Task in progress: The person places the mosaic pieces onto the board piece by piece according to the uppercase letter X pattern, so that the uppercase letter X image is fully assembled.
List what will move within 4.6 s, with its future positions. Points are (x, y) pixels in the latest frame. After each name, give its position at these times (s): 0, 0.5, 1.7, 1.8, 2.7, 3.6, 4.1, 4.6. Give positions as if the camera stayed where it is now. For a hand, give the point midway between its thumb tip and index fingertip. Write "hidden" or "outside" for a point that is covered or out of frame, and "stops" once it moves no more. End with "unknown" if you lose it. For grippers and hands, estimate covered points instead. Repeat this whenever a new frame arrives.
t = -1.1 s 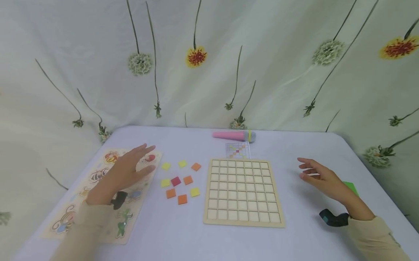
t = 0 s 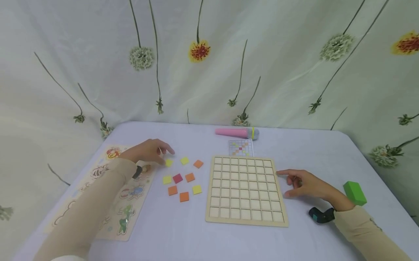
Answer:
yellow square tile: (168, 162) (169, 162) (193, 159) (196, 159) (219, 161) (226, 166) stops
left hand: (161, 159) (158, 161) (181, 159) (185, 160) (207, 163) (215, 167) (211, 163) (194, 161)

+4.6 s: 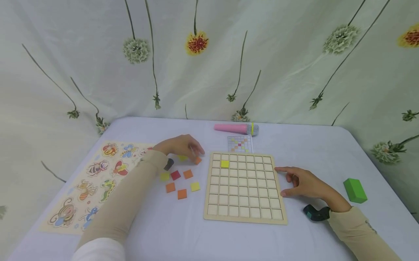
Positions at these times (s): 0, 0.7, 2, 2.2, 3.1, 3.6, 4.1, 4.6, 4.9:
orange square tile: (197, 161) (197, 160) (221, 155) (227, 157) (251, 159) (260, 161) (260, 166) stops
left hand: (192, 158) (185, 160) (210, 156) (216, 157) (240, 159) (249, 163) (248, 166) (249, 165) (247, 161)

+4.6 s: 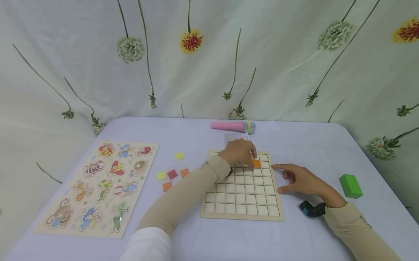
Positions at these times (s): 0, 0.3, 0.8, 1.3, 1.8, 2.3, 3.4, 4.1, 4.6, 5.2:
yellow square tile: (179, 156) (179, 156) (179, 156) (179, 156) (179, 156) (179, 156) (184, 155) (199, 154) (210, 156) (222, 163)
left hand: (246, 163) (243, 159) (232, 155) (208, 148) (185, 144) (169, 150) (173, 155) (188, 154) (198, 156) (210, 163)

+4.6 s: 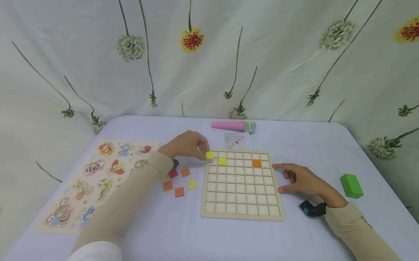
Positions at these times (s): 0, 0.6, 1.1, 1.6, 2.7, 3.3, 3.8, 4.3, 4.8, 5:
yellow square tile: (210, 155) (222, 162) (229, 168) stops
left hand: (199, 156) (210, 162) (217, 168) (219, 169) (212, 162) (193, 159) (180, 164) (177, 169) stops

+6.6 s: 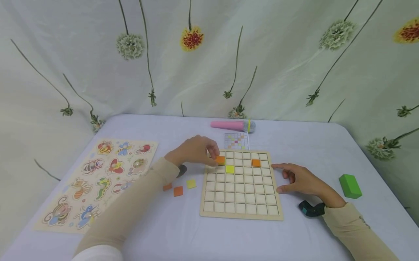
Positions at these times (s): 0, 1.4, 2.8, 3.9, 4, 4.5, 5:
orange square tile: (220, 159) (242, 166) (248, 170) stops
left hand: (209, 161) (230, 166) (236, 171) (215, 167) (211, 168) (188, 165) (167, 165)

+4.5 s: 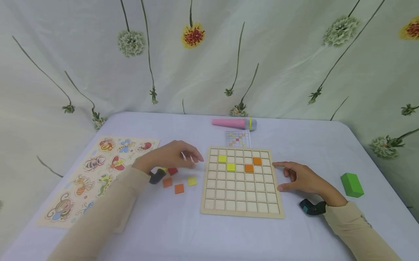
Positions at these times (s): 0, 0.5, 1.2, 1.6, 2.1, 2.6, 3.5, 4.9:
red square tile: (173, 170) (173, 170) (173, 170) (182, 166) (191, 162) (206, 163) (233, 171) (241, 175)
left hand: (189, 163) (168, 163) (166, 168) (171, 165) (180, 163) (195, 164) (222, 171) (230, 175)

